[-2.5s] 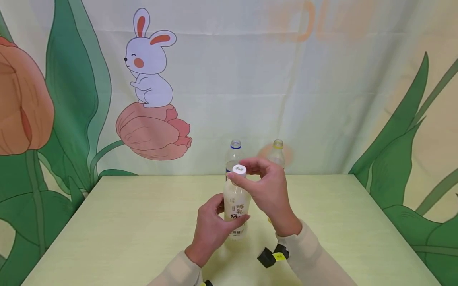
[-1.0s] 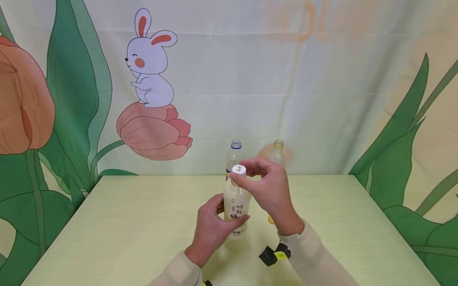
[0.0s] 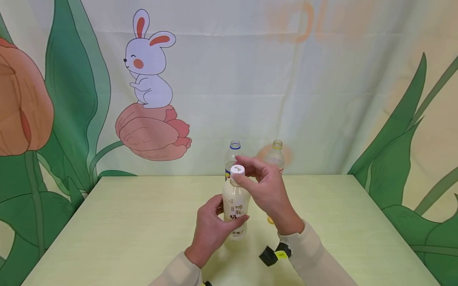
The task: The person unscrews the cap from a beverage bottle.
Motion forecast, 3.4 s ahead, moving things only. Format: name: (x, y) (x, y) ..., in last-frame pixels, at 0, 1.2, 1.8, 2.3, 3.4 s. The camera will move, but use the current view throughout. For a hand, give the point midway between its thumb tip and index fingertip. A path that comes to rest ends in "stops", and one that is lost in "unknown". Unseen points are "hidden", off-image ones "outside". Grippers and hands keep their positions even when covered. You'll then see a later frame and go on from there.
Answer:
cream-colored milk tea bottle: (236, 207) (230, 205) (205, 184) (199, 174) (198, 174)
white bottle cap: (238, 170) (239, 165) (220, 192) (201, 212) (194, 217)
left hand: (236, 198) (229, 197) (206, 180) (200, 172) (199, 173)
right hand: (228, 164) (229, 163) (213, 188) (197, 207) (191, 212)

